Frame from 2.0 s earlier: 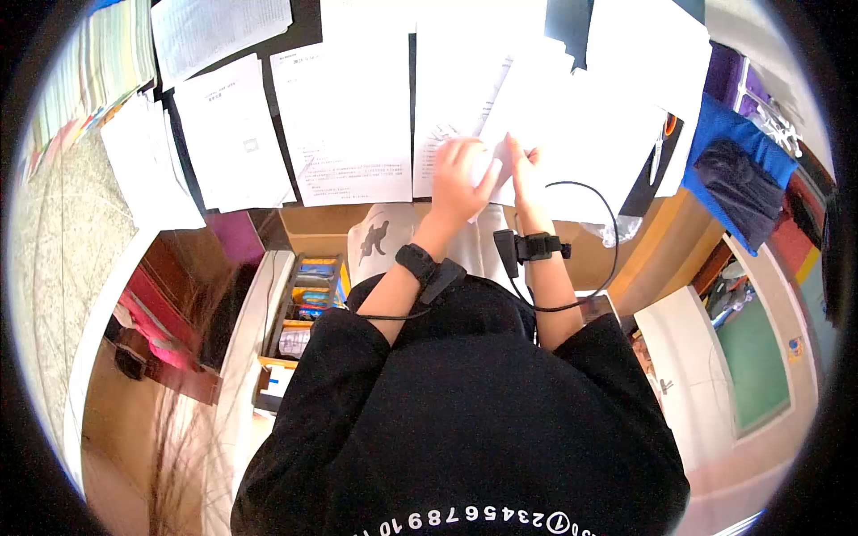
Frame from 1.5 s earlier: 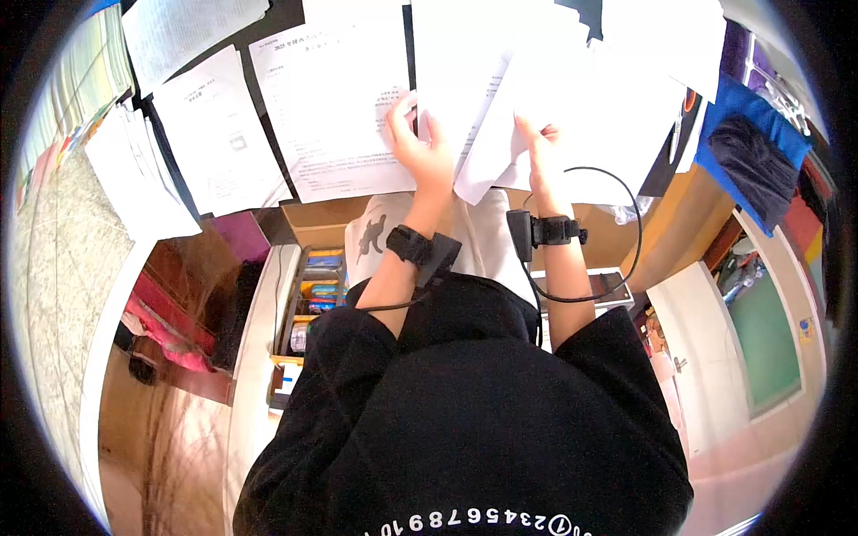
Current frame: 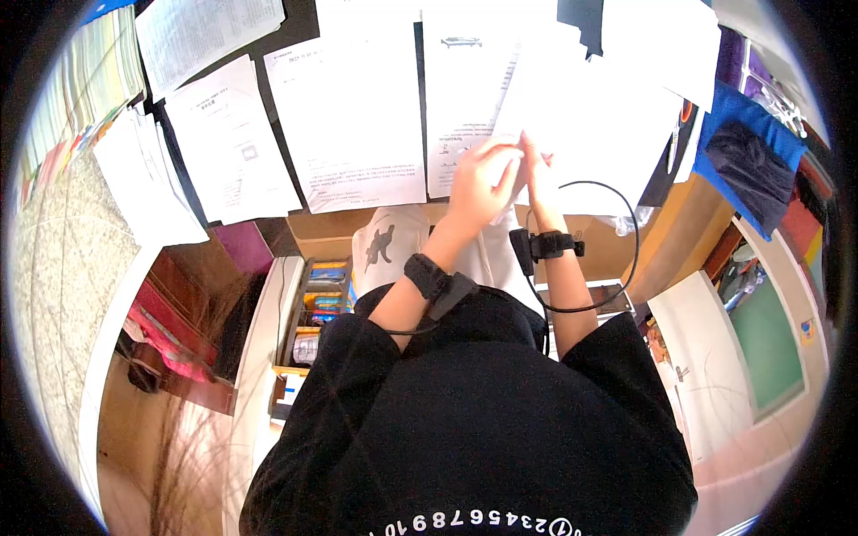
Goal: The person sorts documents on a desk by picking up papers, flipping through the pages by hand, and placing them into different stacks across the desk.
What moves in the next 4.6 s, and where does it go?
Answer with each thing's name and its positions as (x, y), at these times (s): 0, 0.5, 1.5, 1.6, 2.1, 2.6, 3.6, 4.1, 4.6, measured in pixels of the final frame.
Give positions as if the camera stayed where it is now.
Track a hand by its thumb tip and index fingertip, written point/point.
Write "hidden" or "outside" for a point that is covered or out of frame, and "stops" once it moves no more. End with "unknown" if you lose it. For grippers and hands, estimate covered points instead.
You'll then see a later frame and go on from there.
left hand: (509, 161)/(510, 147) (448, 129)/(432, 104) (440, 130)/(443, 99) (443, 129)/(446, 101) (482, 143)/(482, 133) (464, 143)/(455, 128) (464, 132)/(458, 103) (453, 114)/(431, 86) (455, 110)/(428, 88)
right hand: (525, 137)/(529, 138) (533, 133)/(544, 143) (529, 133)/(534, 137) (529, 132)/(534, 136) (530, 136)/(532, 137) (513, 135)/(518, 140) (523, 153)/(520, 159) stops

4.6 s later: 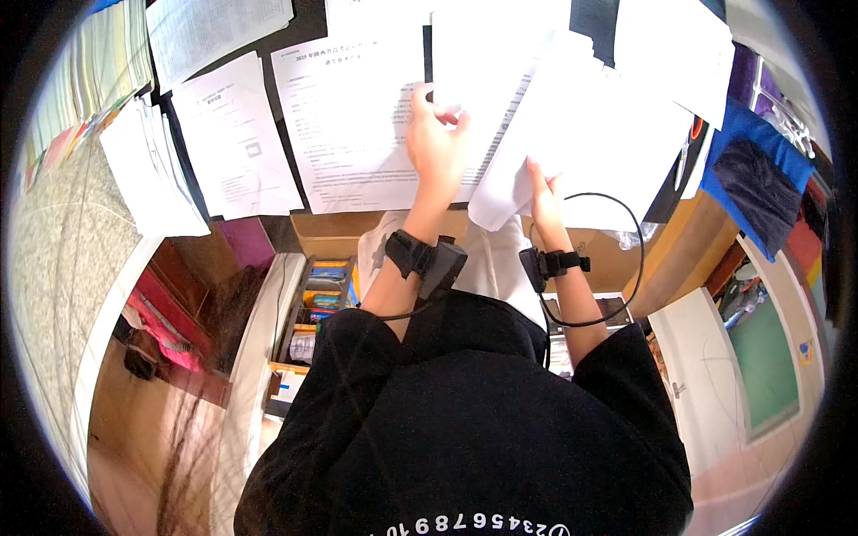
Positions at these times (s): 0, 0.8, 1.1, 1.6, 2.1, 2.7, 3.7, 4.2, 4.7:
thick stack of printed worksheets: (507, 115) (515, 114) (512, 115) (516, 105) (462, 115) (400, 151) (202, 351) stops
phone screenshot printouts with dark bands: (146, 167) (146, 167) (146, 167) (146, 167) (146, 167) (146, 167) (136, 186) (116, 263) (147, 272)
left hand: (462, 117)/(436, 93) (480, 124)/(471, 103) (511, 143)/(490, 104) (513, 143)/(474, 106) (400, 157)/(390, 135) (162, 198)/(140, 198) (133, 221)/(137, 222) (93, 321)/(93, 317) (119, 314)/(121, 312)
right hand: (531, 158)/(525, 168) (527, 160)/(527, 157) (530, 161)/(531, 174) (526, 156)/(525, 161) (476, 141)/(501, 135) (372, 162)/(402, 133) (209, 252)/(206, 232) (136, 303)/(148, 276) (93, 312)/(98, 293)

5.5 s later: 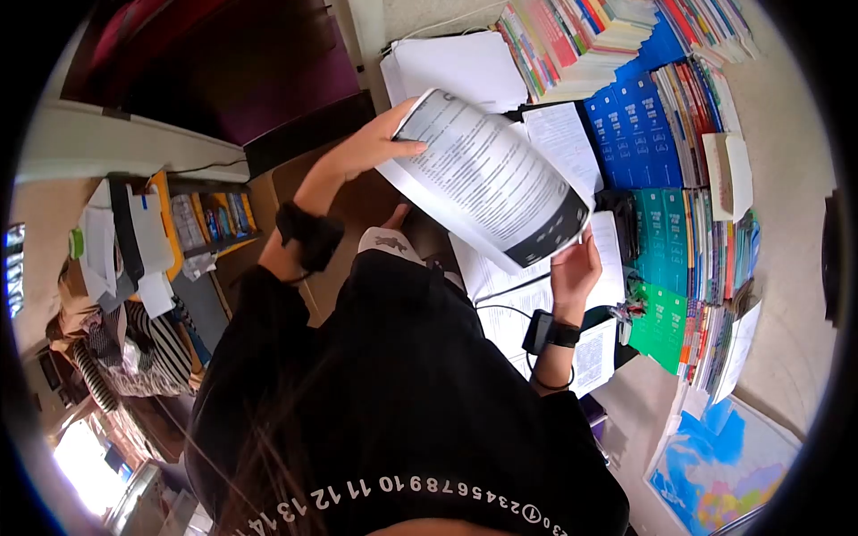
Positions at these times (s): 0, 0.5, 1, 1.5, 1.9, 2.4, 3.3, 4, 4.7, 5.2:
phone screenshot printouts with dark bands: (489, 181) (531, 229) (513, 242) (497, 243) (497, 266) (478, 238) (483, 247) (516, 251) (517, 248) (510, 242)
left hand: (429, 147)/(438, 107) (475, 215)/(488, 199) (479, 256)/(490, 245) (495, 292)/(508, 288) (491, 302)/(503, 297) (458, 297)/(469, 289) (442, 255)/(447, 242) stops
right hand: (587, 234)/(577, 215) (569, 311)/(582, 298) (558, 337)/(554, 336) (547, 328)/(544, 331) (525, 346)/(516, 335) (549, 324)/(542, 325) (532, 326)/(542, 305) (550, 328)/(542, 319) (549, 329)/(546, 331) (530, 325)/(525, 320)

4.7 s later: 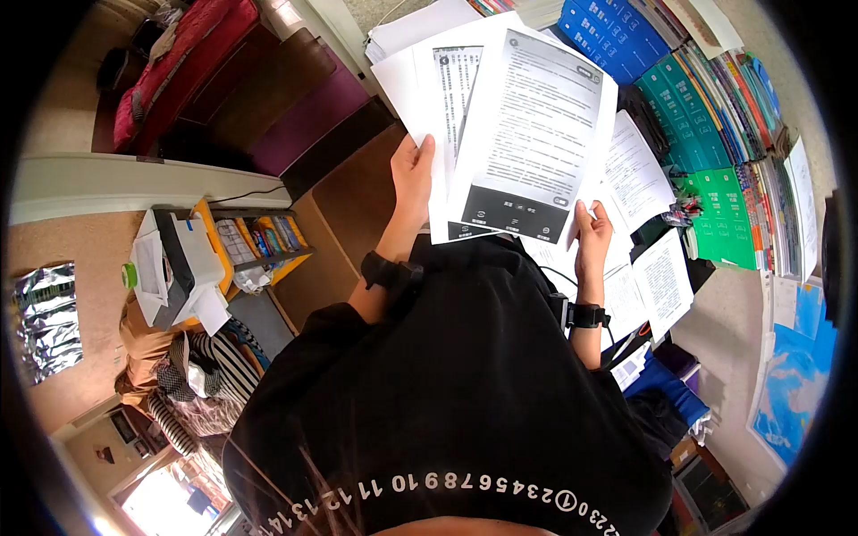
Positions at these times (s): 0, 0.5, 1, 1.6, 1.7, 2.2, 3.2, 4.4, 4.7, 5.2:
phone screenshot printouts with dark bands: (516, 134) (508, 132) (509, 180) (507, 182) (516, 172) (543, 174) (585, 273) (626, 397) (622, 375) (622, 375)
left hand: (430, 138)/(437, 128) (429, 138)/(435, 128) (443, 150)/(455, 157) (478, 165)/(476, 142) (485, 163)/(486, 138) (517, 170)/(520, 159) (589, 243)/(588, 234) (621, 348)/(617, 346) (606, 327)/(602, 325) (494, 165)/(495, 163)
right hand: (581, 203)/(578, 208) (558, 205)/(553, 204) (557, 196)/(559, 178) (547, 187)/(554, 179) (556, 188)/(564, 178) (568, 200)/(575, 197) (581, 328)/(579, 321) (608, 408)/(602, 408) (606, 414)/(606, 422) (634, 380)/(646, 384)

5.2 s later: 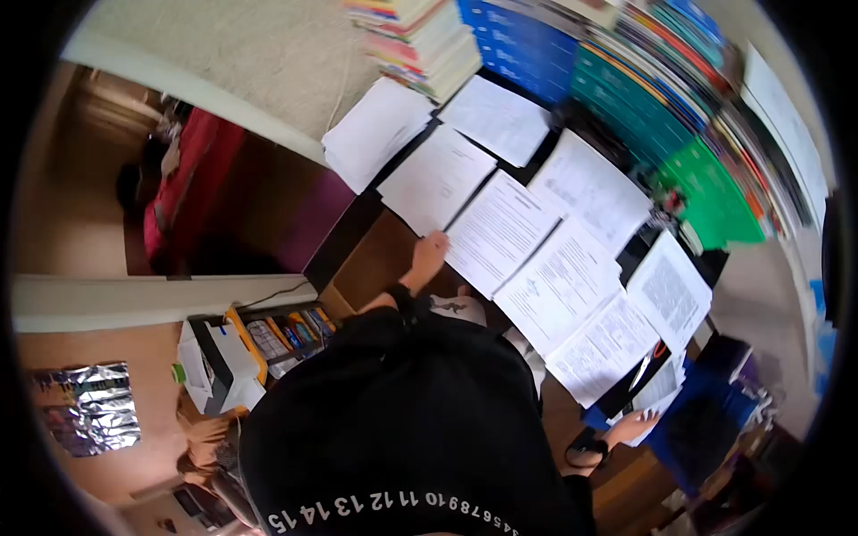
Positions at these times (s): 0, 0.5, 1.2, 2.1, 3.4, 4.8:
exam sheets with dense text columns: (374, 131) (374, 131) (374, 120) (551, 287) (553, 311) (689, 299)
bunch of sheets with diagram page: hidden hidden (367, 120) hidden (511, 302) (511, 265)
left hand: (443, 242)/(444, 239) (376, 151)/(362, 133) (363, 127)/(367, 125) (483, 236)/(508, 243) (580, 209)/(598, 204) (461, 252)/(476, 226)
right hand: (645, 411)/(660, 411) (611, 445)/(629, 444) (542, 327)/(546, 323) (602, 331)/(618, 308) (616, 368)/(608, 364) (663, 314)/(665, 315)

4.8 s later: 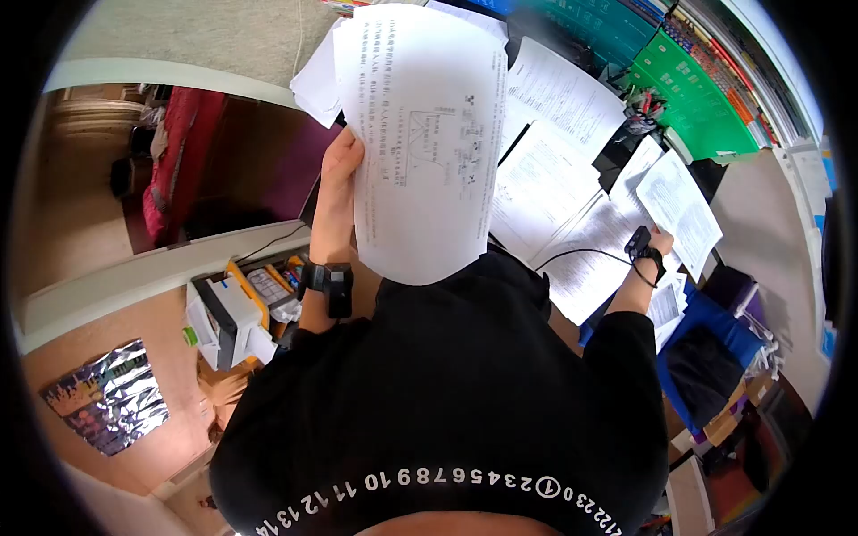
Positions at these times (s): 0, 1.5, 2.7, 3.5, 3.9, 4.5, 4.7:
bunch of sheets with diagram page: (422, 145) (516, 173) (504, 152) (483, 151) (416, 155) (429, 170) (414, 174)
left hand: (362, 136)/(382, 114) (456, 129)/(473, 135) (413, 139)/(427, 105) (411, 145)/(421, 108) (366, 146)/(372, 120) (378, 162)/(375, 137) (373, 169)/(369, 146)
right hand: (653, 227)/(656, 229) (577, 214)/(577, 201) (600, 157)/(601, 143) (561, 154)/(571, 146) (477, 207)/(480, 198) (505, 221)/(510, 217) (498, 206)/(506, 194)

